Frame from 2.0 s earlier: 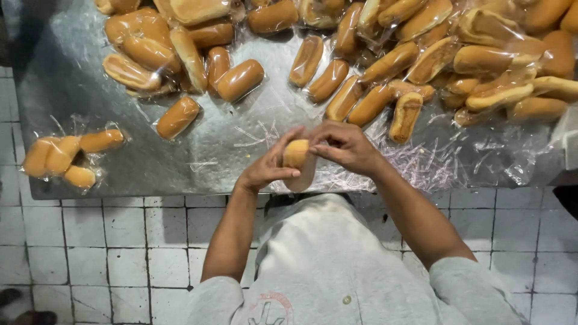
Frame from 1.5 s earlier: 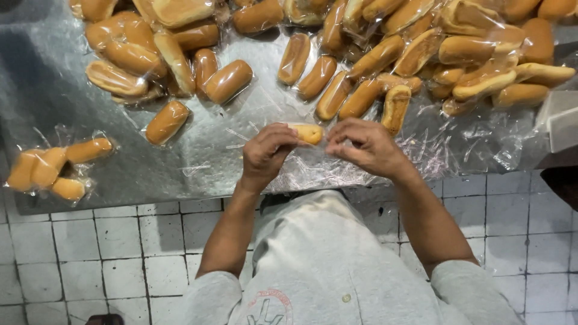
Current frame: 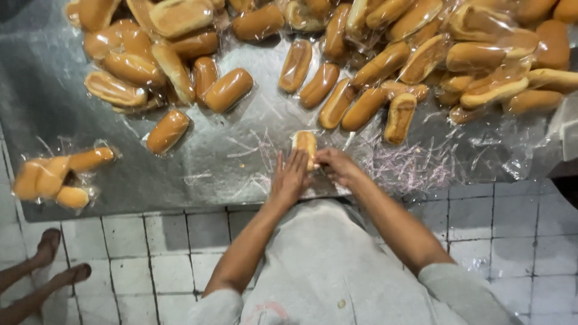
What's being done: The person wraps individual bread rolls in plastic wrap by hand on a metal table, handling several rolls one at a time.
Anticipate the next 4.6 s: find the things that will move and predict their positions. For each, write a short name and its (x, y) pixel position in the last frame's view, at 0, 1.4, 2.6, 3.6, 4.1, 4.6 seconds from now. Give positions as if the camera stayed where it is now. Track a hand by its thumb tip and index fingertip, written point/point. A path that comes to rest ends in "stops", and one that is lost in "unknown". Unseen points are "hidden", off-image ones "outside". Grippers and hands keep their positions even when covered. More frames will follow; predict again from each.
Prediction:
bread roll in clear plastic: (304, 149) (222, 49) stops
bread roll in clear plastic: (295, 65) (275, 117) (296, 154) (300, 159) (304, 132) (288, 131)
left hand: (311, 179)/(308, 154) (268, 117)/(262, 103) (292, 156)/(294, 153) (287, 150)/(288, 150) (291, 118)/(288, 123) (283, 142)/(277, 137)
right hand: (314, 159)/(313, 157) (341, 111)/(338, 104) (324, 157)/(317, 152) (315, 169)/(320, 156) (320, 126)/(319, 125) (372, 103)/(379, 102)

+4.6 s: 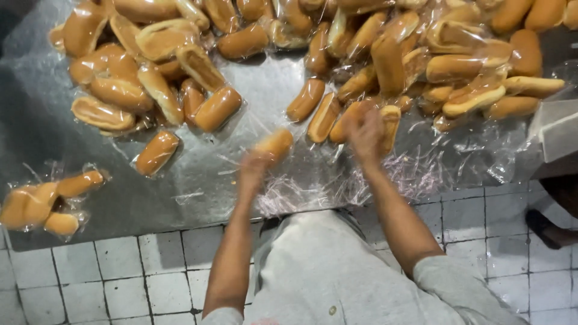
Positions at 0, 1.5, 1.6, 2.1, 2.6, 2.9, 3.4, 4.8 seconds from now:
bread roll in clear plastic: (272, 149) (173, 76) stops
bread roll in clear plastic: hidden (289, 176) (282, 179) (282, 186) (299, 190) (296, 190) (297, 188) (264, 171)
left hand: (268, 158)/(262, 153) (289, 177)/(287, 182) (284, 180)/(280, 184) (289, 192)/(289, 184) (297, 199)/(296, 190) (302, 191)/(295, 179) (298, 188)/(292, 186) (247, 135)/(247, 136)
right hand: (352, 116)/(359, 116) (297, 186)/(298, 182) (289, 192)/(294, 186) (291, 188)/(292, 184) (298, 203)/(299, 195) (305, 200)/(309, 199) (307, 184)/(306, 183) (284, 169)/(280, 139)

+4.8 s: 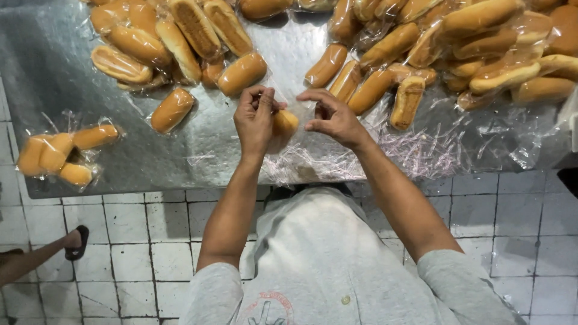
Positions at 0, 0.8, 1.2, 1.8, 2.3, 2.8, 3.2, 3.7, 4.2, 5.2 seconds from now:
bread roll in clear plastic: (283, 126) (290, 123) (227, 60) stops
bread roll in clear plastic: (371, 91) (371, 91) (351, 102) (315, 129) (310, 122) (314, 127) (311, 126) (310, 123) (217, 13) (217, 13)
bread roll in clear plastic: (346, 82) (346, 82) (346, 82) (346, 82) (346, 82) (346, 82) (346, 82) (346, 82) (326, 101) (293, 111)
left hand: (269, 89)/(268, 91) (289, 138)/(286, 127) (303, 130)/(299, 104) (313, 162)/(314, 127) (305, 132)/(304, 132) (310, 141)/(306, 139) (294, 97)/(293, 99) (325, 169)/(319, 139) (291, 122)/(282, 110) (291, 123)/(304, 117)
right hand: (303, 128)/(301, 96) (340, 128)/(345, 128) (352, 125)/(358, 112) (326, 128)/(326, 120) (338, 149)/(339, 144) (330, 142)/(336, 140) (328, 108)/(328, 107) (321, 142)/(318, 141) (322, 118)/(331, 127) (312, 128)/(318, 128)

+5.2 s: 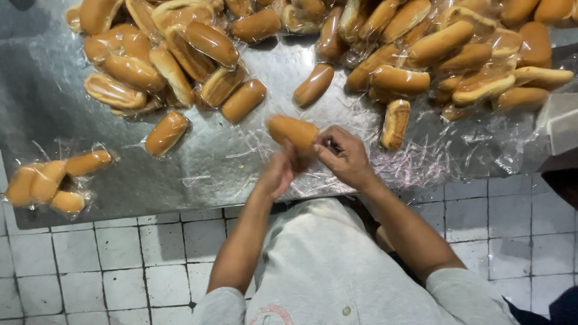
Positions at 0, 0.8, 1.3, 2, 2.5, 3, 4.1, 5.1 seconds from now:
bread roll in clear plastic: (293, 133) (314, 126) (312, 146) (318, 158) (312, 131) (259, 114) (189, 53) (189, 53)
bread roll in clear plastic: (313, 85) (313, 85) (313, 85) (313, 85) (313, 85) (313, 85) (303, 143) (316, 153)
left hand: (290, 142)/(301, 135) (305, 141)/(303, 138) (306, 151)/(300, 150) (292, 140)/(292, 138) (301, 137)/(299, 145) (242, 118)/(218, 118) (297, 159)/(292, 153) (308, 156)/(304, 154)
right hand: (310, 147)/(316, 146) (332, 141)/(329, 137) (330, 149)/(330, 148) (429, 120)/(424, 120) (325, 146)/(334, 132) (325, 116)/(327, 99) (316, 155)/(314, 150) (337, 162)/(341, 157)

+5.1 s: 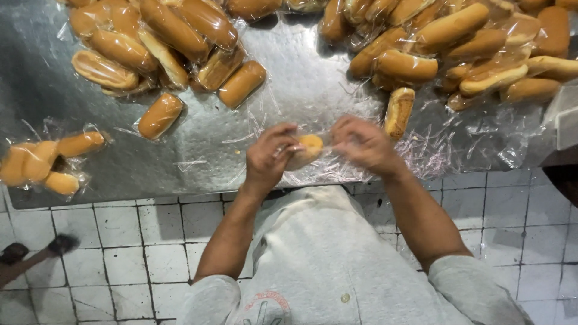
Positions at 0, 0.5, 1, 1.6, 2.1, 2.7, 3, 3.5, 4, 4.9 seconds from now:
bread roll in clear plastic: (305, 150) (302, 139) (309, 128) (246, 5) stops
bread roll in clear plastic: (407, 66) (407, 66) (407, 66) (344, 88) (314, 129) (301, 123) (301, 125) (300, 131) (297, 134) (318, 134)
left hand: (301, 145)/(297, 144) (281, 100)/(282, 104) (307, 157)/(299, 136) (330, 130)/(305, 93) (308, 142)/(310, 123) (293, 125)/(293, 122) (290, 131)/(291, 130) (299, 142)/(298, 143) (300, 145)/(300, 138) (300, 149)/(301, 142)
right hand: (332, 152)/(335, 147) (319, 108)/(319, 106) (318, 144)/(317, 140) (338, 116)/(348, 111) (320, 134)/(321, 130) (317, 127)/(318, 124) (320, 135)/(321, 130) (301, 148)/(305, 146) (299, 156)/(309, 153) (321, 149)/(322, 150)

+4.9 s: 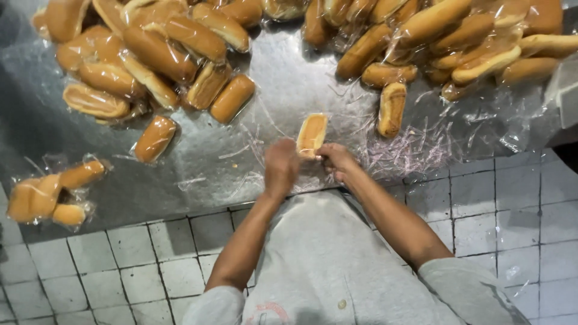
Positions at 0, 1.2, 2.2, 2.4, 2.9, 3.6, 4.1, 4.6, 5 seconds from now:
bread roll in clear plastic: (312, 135) (209, 82) stops
bread roll in clear plastic: (391, 109) (287, 122) (334, 149) (328, 158) (317, 152) (304, 165) (302, 154) (309, 160) (301, 165)
left hand: (295, 153)/(295, 146) (267, 122)/(273, 114) (278, 153)/(263, 123) (325, 186)/(335, 153) (304, 160)/(302, 154) (298, 173)/(298, 169) (305, 161)/(302, 164) (308, 167)/(306, 165) (289, 141)/(286, 145)
right hand: (316, 151)/(318, 152) (320, 136)/(324, 134) (332, 168)/(326, 166) (330, 178)/(326, 175) (340, 160)/(334, 155) (311, 166)/(313, 164) (316, 162)/(317, 159) (316, 178)/(321, 176) (330, 169)/(329, 123)

